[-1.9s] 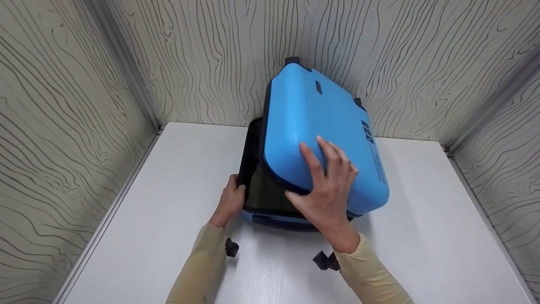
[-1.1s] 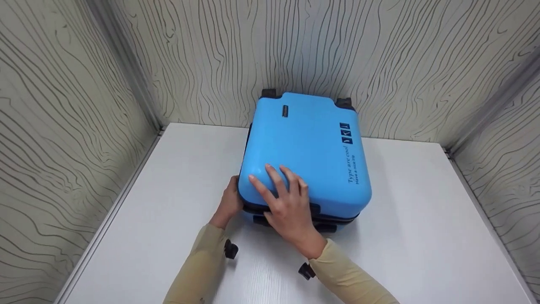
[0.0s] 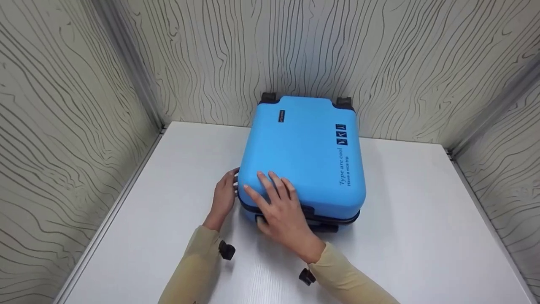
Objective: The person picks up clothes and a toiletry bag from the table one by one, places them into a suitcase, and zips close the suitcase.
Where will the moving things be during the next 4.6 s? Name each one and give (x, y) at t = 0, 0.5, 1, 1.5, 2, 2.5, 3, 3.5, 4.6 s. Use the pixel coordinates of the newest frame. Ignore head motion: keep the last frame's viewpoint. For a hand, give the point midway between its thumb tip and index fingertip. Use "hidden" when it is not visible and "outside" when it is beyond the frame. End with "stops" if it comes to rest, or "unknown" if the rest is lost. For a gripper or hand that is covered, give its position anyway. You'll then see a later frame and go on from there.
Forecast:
left hand: (243, 177) (248, 168) (261, 166) (278, 174) (304, 190) (318, 191) unknown
right hand: (261, 205) (275, 201) (340, 174) (380, 175) (370, 193) (369, 201) (369, 207) (369, 209) (369, 227)

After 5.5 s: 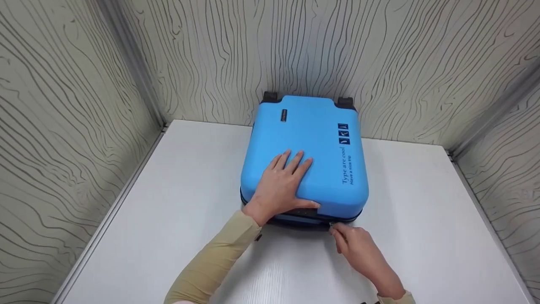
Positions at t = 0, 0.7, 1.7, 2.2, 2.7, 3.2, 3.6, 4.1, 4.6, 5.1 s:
blue hard-shell suitcase: (305, 160) (305, 159) (308, 161) (315, 172) (318, 176) (313, 172) (305, 171) (301, 164) (298, 156) (302, 149)
left hand: (321, 190) (321, 189) (302, 181) (295, 172) (295, 167) (291, 173) (291, 180) (305, 191) (315, 188) (321, 176)
right hand: (336, 241) (300, 237) (291, 239) (302, 257) (306, 263) (331, 249) (346, 236) (362, 212) (366, 187) (370, 171)

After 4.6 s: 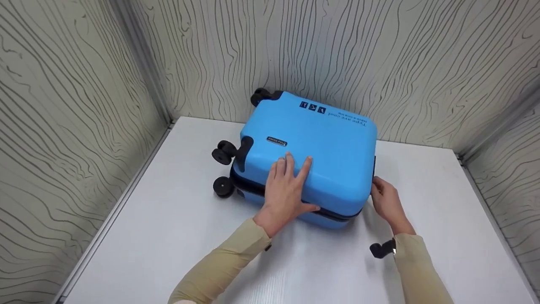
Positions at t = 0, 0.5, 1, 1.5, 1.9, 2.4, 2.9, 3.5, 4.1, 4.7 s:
left hand: (321, 190) (328, 178) (328, 175) unknown
right hand: (373, 189) (377, 173) (377, 182) (378, 200) (377, 213) (369, 220) (352, 223) (325, 216) (295, 209) (293, 210)

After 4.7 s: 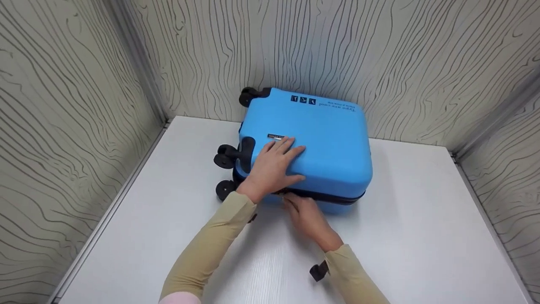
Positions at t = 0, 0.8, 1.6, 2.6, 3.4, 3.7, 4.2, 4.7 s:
left hand: (311, 170) (285, 176) (266, 165) (313, 193) (306, 186) stops
right hand: (288, 208) (310, 223) (313, 218) (356, 191) (355, 195) (355, 201) (352, 212) (347, 224)

